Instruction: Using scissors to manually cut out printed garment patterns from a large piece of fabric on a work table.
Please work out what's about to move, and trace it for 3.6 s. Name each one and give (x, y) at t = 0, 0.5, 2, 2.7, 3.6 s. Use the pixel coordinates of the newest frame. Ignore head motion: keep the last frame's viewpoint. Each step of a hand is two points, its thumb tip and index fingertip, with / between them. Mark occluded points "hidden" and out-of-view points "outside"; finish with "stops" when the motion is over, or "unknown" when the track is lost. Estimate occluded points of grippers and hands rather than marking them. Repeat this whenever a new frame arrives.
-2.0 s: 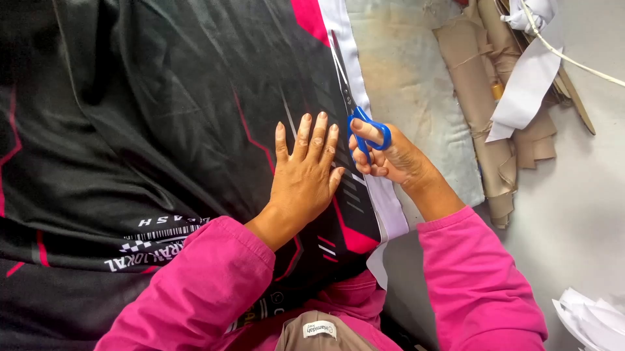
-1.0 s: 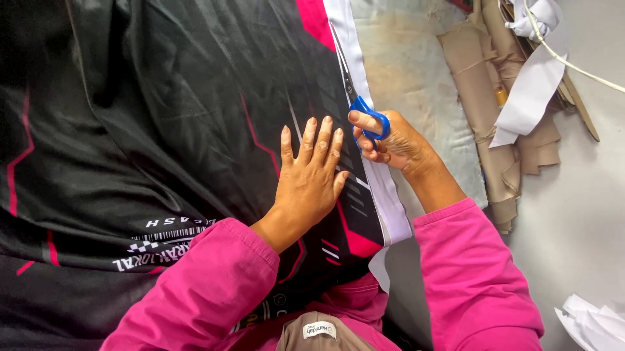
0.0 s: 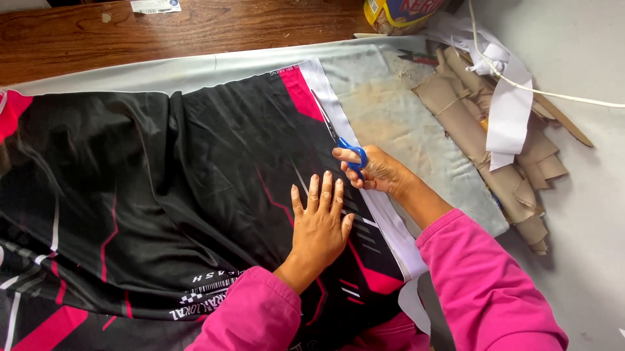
blue-handled scissors: (335, 137) (329, 125) (320, 109) (403, 89) (429, 105)
long white fabric strip: (381, 210) (381, 210) (381, 210) (381, 210) outside
right hand: (333, 149)/(341, 167) (329, 133)/(334, 155) (315, 116)/(325, 134) (396, 116)/(400, 116) (589, 322)/(592, 338)

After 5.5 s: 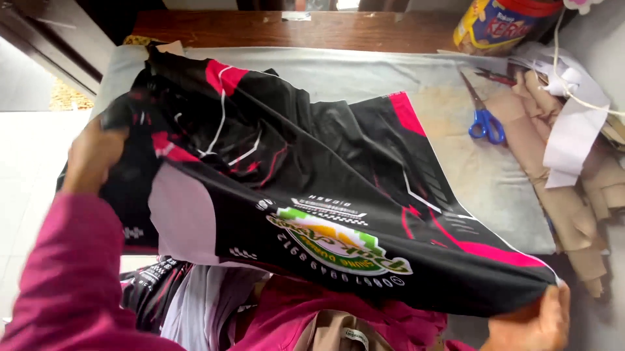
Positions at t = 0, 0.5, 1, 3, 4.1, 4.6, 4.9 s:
blue-handled scissors: (479, 106) (479, 106) (479, 106) (479, 106) (492, 176) (449, 128) (426, 120)
black and pink printed fabric: (298, 185) (404, 131) (388, 127) (355, 13) (384, 92) (371, 88) (368, 88)
left hand: (128, 119)/(116, 125) (313, 12)/outside (375, 220)/(386, 221) outside (347, 196)/(348, 175) (348, 204)/(349, 201) (346, 203)/(346, 204)
right hand: (532, 288)/(526, 290) (522, 304)/(529, 293) (386, 309)/(390, 309) (584, 52)/(568, 47) (486, 202)/(501, 204) (442, 151)/(449, 152) (432, 141)/(440, 138)

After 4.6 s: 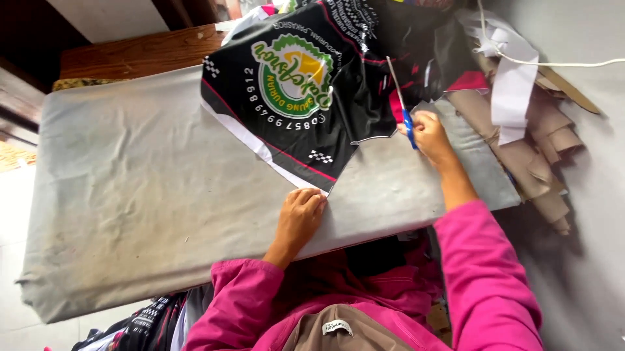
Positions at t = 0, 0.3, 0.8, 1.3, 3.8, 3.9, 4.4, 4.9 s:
blue-handled scissors: (403, 107) (382, 102) (448, 123) (409, 243) (398, 268) (394, 270) (397, 266) (400, 263)
black and pink printed fabric: (322, 83) (320, 83) (351, 103) (347, 135) (346, 145) stops
left hand: (325, 201)/(325, 199) (322, 201)/(323, 202) (347, 236)/(348, 235) (338, 237)/(340, 226) (252, 324)/(312, 328) (257, 307)/(309, 314) (342, 236)/(338, 222) (339, 238)/(342, 230)
right hand: (402, 130)/(409, 129) (392, 122)/(399, 117) (455, 147)/(462, 142) (411, 273)/(408, 268) (408, 289)/(405, 296) (403, 291)/(401, 298) (409, 286)/(408, 298) (406, 285)/(412, 291)

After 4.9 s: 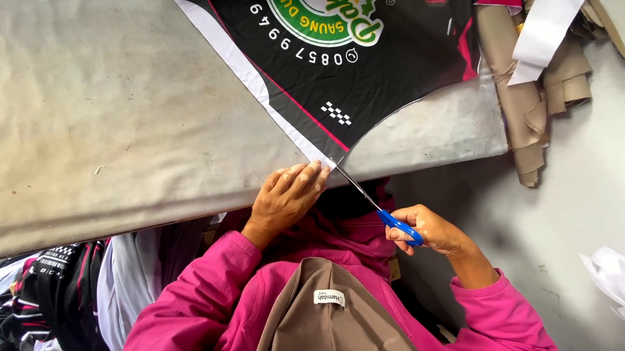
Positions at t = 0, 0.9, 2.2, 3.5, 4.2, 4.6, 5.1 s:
blue-handled scissors: (379, 210) (380, 209) (375, 204) (360, 192) (354, 186) (350, 183) (347, 179)
left hand: (323, 184)/(327, 173) (318, 185)/(322, 174) (315, 187)/(320, 175) (311, 186)/(318, 173) (310, 187)/(317, 173) (308, 187)/(317, 173) (303, 188)/(315, 173)
right hand: (386, 235)/(389, 240) (389, 236)/(390, 237) (384, 230)/(392, 236) (367, 221)/(377, 224) (358, 216)/(370, 219) (353, 213)/(366, 215) (348, 207)/(362, 210)

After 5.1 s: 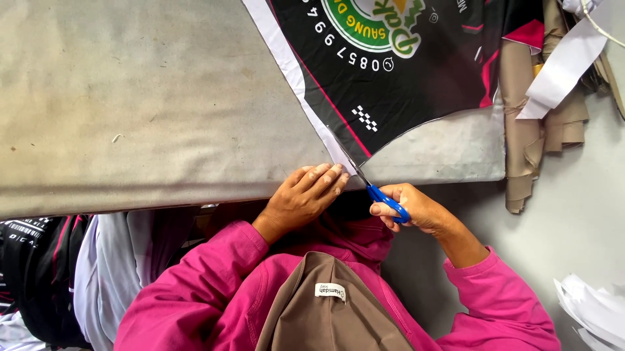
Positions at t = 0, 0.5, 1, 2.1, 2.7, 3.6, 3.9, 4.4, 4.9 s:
blue-handled scissors: (367, 183) (365, 178) (360, 173) (352, 163) (349, 159) (347, 153) (346, 152) (346, 148) (375, 113)
black and pink printed fabric: (375, 59) (375, 59) (375, 59) (375, 59) (375, 59) (375, 59) (375, 59) (375, 59) (411, 27)
left hand: (338, 188)/(350, 174) (339, 188)/(349, 175) (339, 188)/(350, 176) (348, 193)/(352, 181) (346, 194)/(351, 181) (346, 195)/(351, 183) (348, 195)/(353, 184) (351, 196)/(355, 186) (349, 182)/(352, 182)
right hand: (366, 211)/(377, 215) (366, 205)/(378, 210) (361, 201)/(373, 206) (352, 192)/(364, 197) (350, 188)/(362, 193) (345, 180)/(358, 186) (346, 178)/(360, 184) (348, 177)/(361, 182) (377, 153)/(389, 149)

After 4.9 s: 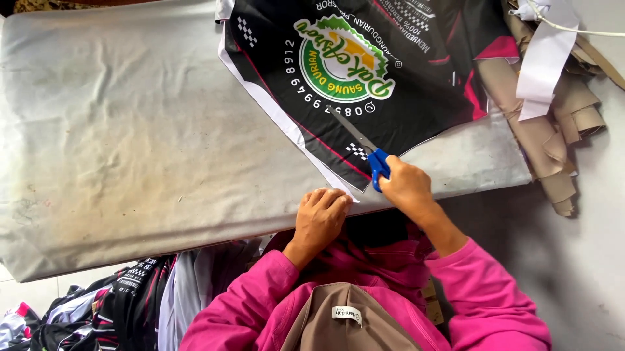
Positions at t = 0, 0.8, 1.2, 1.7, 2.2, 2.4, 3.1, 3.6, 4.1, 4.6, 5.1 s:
blue-handled scissors: (368, 145) (467, 173) (463, 148) (419, 55) (490, 54) (519, 125) (495, 199) (436, 233) (400, 234) (397, 236) (396, 238)
black and pink printed fabric: (359, 78) (373, 106) (365, 92) (369, 79) (374, 72) (374, 78) (375, 101) (368, 103) stops
left hand: (347, 202)/(349, 201) (405, 272)/(400, 263) (266, 77)/(257, 80) (286, 83)/(282, 88) (274, 85)/(270, 90) (284, 83)/(272, 91) (277, 85)/(269, 91) (381, 182)/(387, 168) (372, 167)/(382, 163) stops
right hand: (379, 177)/(389, 172) (456, 200)/(465, 210) (438, 171)/(439, 178) (426, 82)/(436, 71) (489, 83)/(498, 74) (491, 140)/(511, 142) (452, 204)/(462, 209) (439, 261)/(424, 263) (400, 258)/(398, 266) (392, 259)/(396, 269) (391, 262)/(396, 270)

